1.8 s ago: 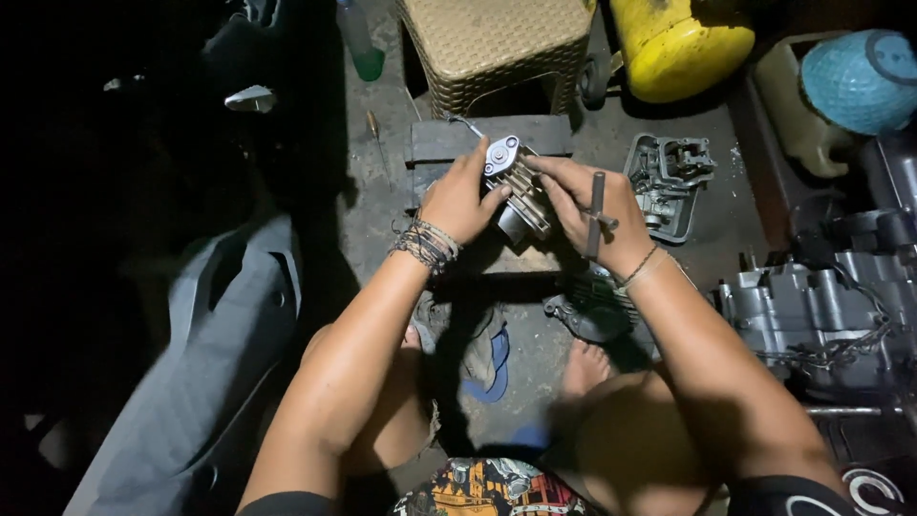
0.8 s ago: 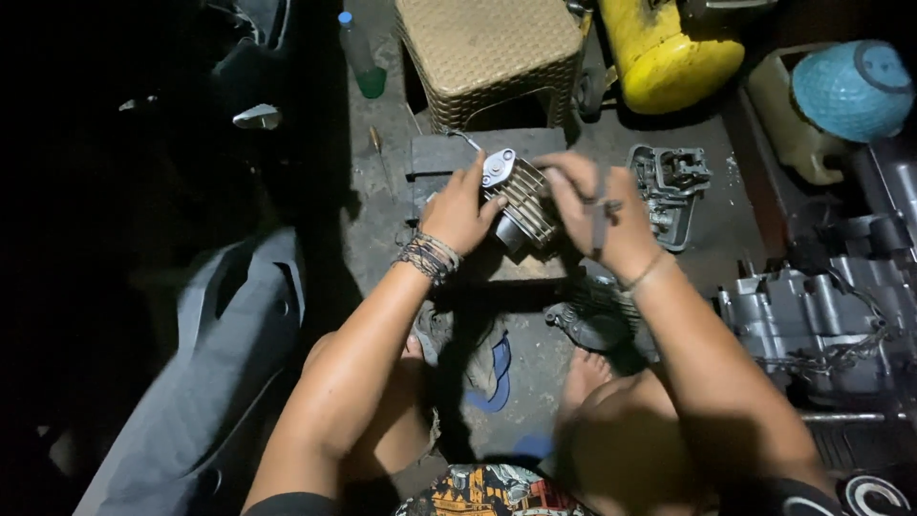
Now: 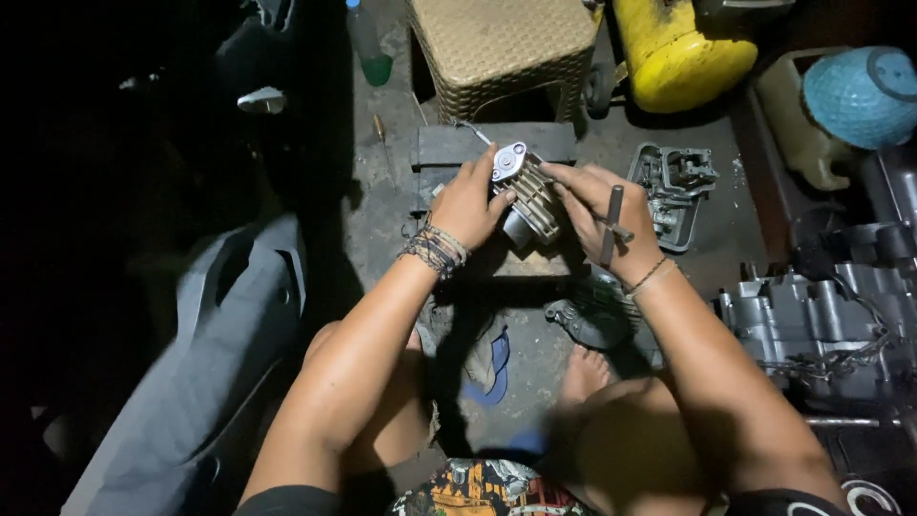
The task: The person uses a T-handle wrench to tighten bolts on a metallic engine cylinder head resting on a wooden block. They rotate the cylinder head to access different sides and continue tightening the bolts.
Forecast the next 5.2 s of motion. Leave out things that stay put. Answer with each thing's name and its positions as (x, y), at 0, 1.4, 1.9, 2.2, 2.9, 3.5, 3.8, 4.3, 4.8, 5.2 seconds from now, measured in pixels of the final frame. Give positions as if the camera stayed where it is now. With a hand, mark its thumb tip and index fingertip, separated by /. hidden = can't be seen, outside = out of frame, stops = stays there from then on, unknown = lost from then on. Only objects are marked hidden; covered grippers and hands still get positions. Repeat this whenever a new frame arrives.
dark metal T-handle wrench: (605, 224) (615, 199) (599, 188) (582, 178) (611, 188) (604, 197) (604, 198) (618, 187) (601, 191) (612, 210)
right hand: (565, 187)/(545, 169) (573, 162)/(556, 157) (564, 155)/(554, 149) (559, 145)/(554, 150) (562, 151)/(546, 148) (561, 164)/(551, 153) (558, 159)/(550, 152) (575, 153)/(555, 140) (562, 152)/(551, 148) (564, 162)/(554, 153)

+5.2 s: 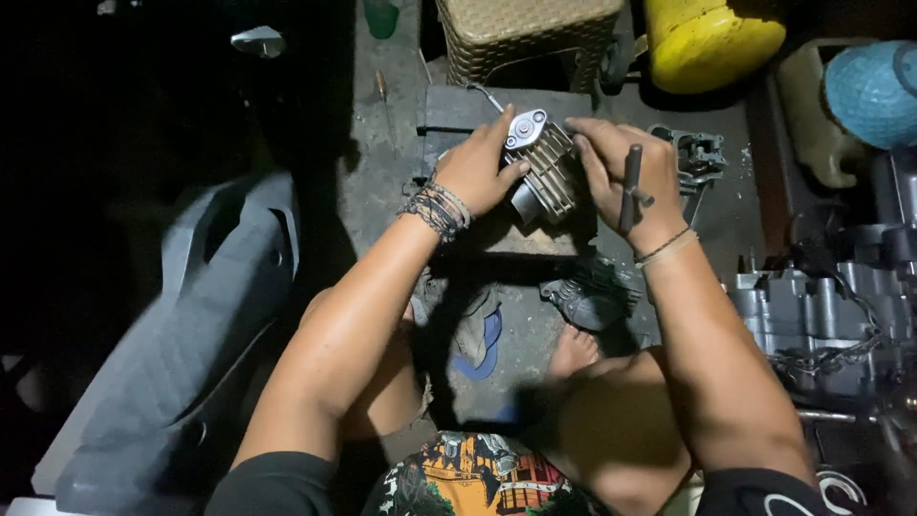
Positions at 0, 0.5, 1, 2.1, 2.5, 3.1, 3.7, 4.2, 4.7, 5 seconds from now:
dark metal T-handle wrench: (628, 189) (630, 199) (628, 194) (679, 235) (662, 238) (681, 221) (663, 205) (695, 187) (659, 193) (657, 198)
right hand: (582, 135)/(572, 125) (584, 144)/(574, 134) (580, 140)/(571, 131) (633, 175)/(620, 156) (619, 176)/(601, 161) (630, 172)/(615, 161) (619, 156)/(604, 150) (653, 152)/(629, 135) (625, 166)/(602, 149) (619, 170)/(599, 152)

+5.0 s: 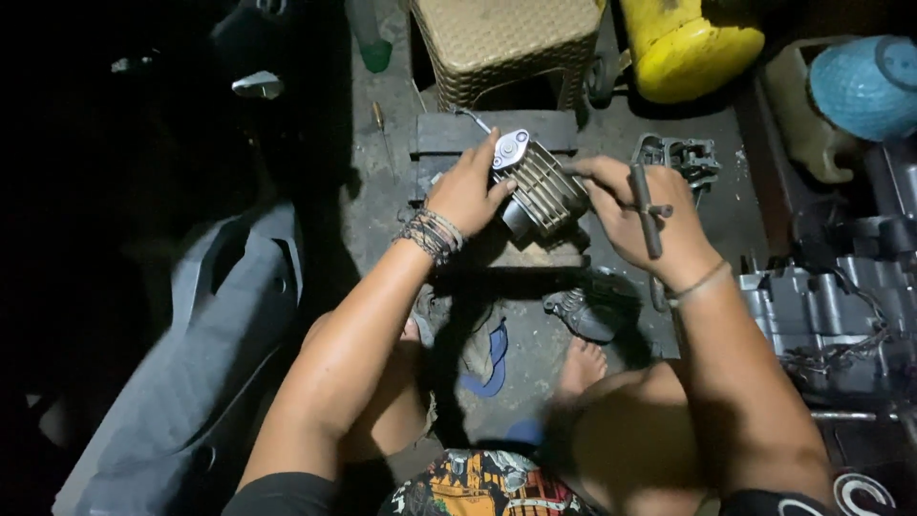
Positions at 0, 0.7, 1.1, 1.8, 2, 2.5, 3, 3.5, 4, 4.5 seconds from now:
dark metal T-handle wrench: (639, 208) (630, 205) (641, 206) (617, 208) (620, 208) (655, 199) (648, 214) (644, 218) (630, 213) (636, 216)
right hand: (599, 184)/(579, 167) (594, 163)/(572, 145) (601, 170)/(583, 152) (573, 164)/(562, 154) (576, 161)/(564, 151) (610, 163)/(593, 154) (605, 184)/(596, 175) (603, 187)/(593, 176) (586, 182)/(568, 171) (589, 173)/(576, 167)

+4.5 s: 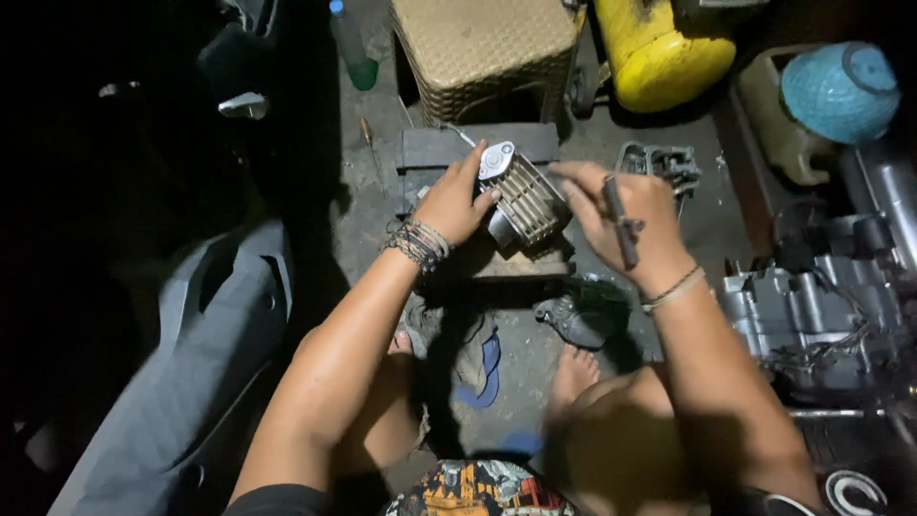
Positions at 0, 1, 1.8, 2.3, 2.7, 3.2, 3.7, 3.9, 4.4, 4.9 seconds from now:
dark metal T-handle wrench: (616, 221) (599, 227) (604, 211) (604, 212) (618, 197) (639, 210) (628, 197) (686, 191) (706, 249) (640, 311)
left hand: (494, 192)/(482, 145) (492, 197)/(479, 152) (492, 196)/(479, 150) (493, 196)/(480, 150) (493, 196)/(480, 148) (491, 192)/(479, 144) (492, 192)/(479, 145) (493, 190)/(479, 143) (526, 223)/(463, 135) (520, 221)/(469, 134)
right hand: (569, 180)/(557, 175) (555, 190)/(545, 183) (560, 174)/(550, 168) (564, 184)/(555, 180) (572, 173)/(559, 167) (585, 179)/(571, 170) (574, 164)/(560, 153) (630, 146)/(604, 136) (646, 218)/(636, 211) (609, 275)/(585, 270)

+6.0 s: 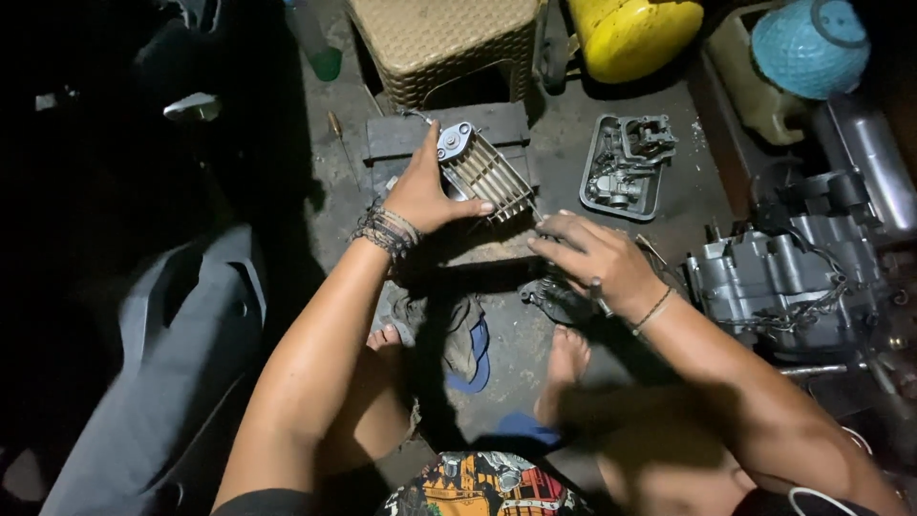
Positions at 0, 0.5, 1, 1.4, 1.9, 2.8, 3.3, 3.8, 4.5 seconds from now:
dark metal T-handle wrench: (593, 288) (597, 284) (608, 288) (604, 293) (587, 281) (587, 285) (611, 304) (612, 254) (596, 252)
right hand: (553, 262)/(533, 242) (559, 258)/(542, 243) (569, 254)/(559, 242) (559, 255)/(556, 246) (549, 251)/(553, 246) (554, 269)/(559, 262) (562, 271)/(583, 280) (560, 218)/(576, 249) (541, 219)/(576, 253)

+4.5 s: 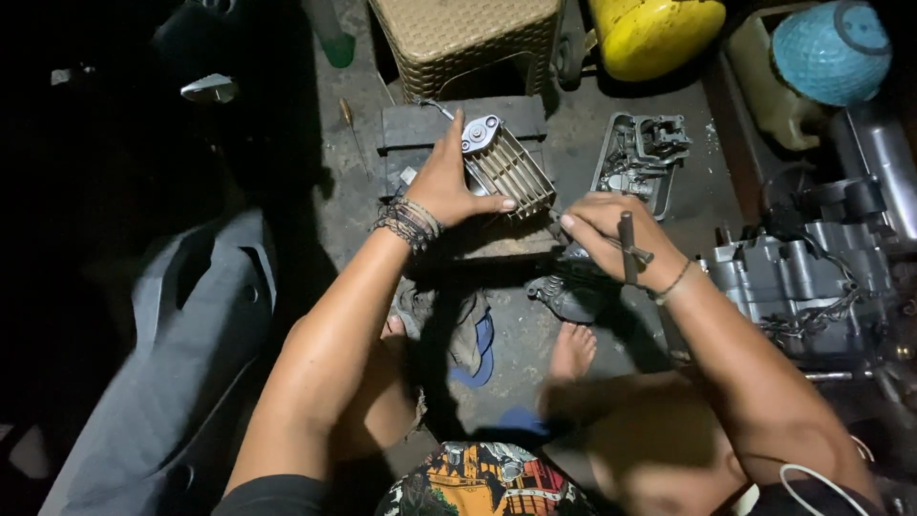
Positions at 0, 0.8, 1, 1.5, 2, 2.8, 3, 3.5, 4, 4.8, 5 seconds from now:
dark metal T-handle wrench: (620, 247) (632, 247) (631, 234) (618, 244) (618, 235) (600, 259) (605, 259) (606, 254) (614, 251) (617, 253) (588, 258)
right hand: (565, 211)/(599, 247) (585, 215)/(609, 253) (581, 207)/(592, 241) (572, 214)/(603, 247) (575, 210)/(604, 244) (565, 243)/(593, 266) (562, 230)/(593, 256) (560, 218)/(594, 253) (564, 216)/(589, 252) (561, 222)/(588, 257) (547, 230)/(574, 257)

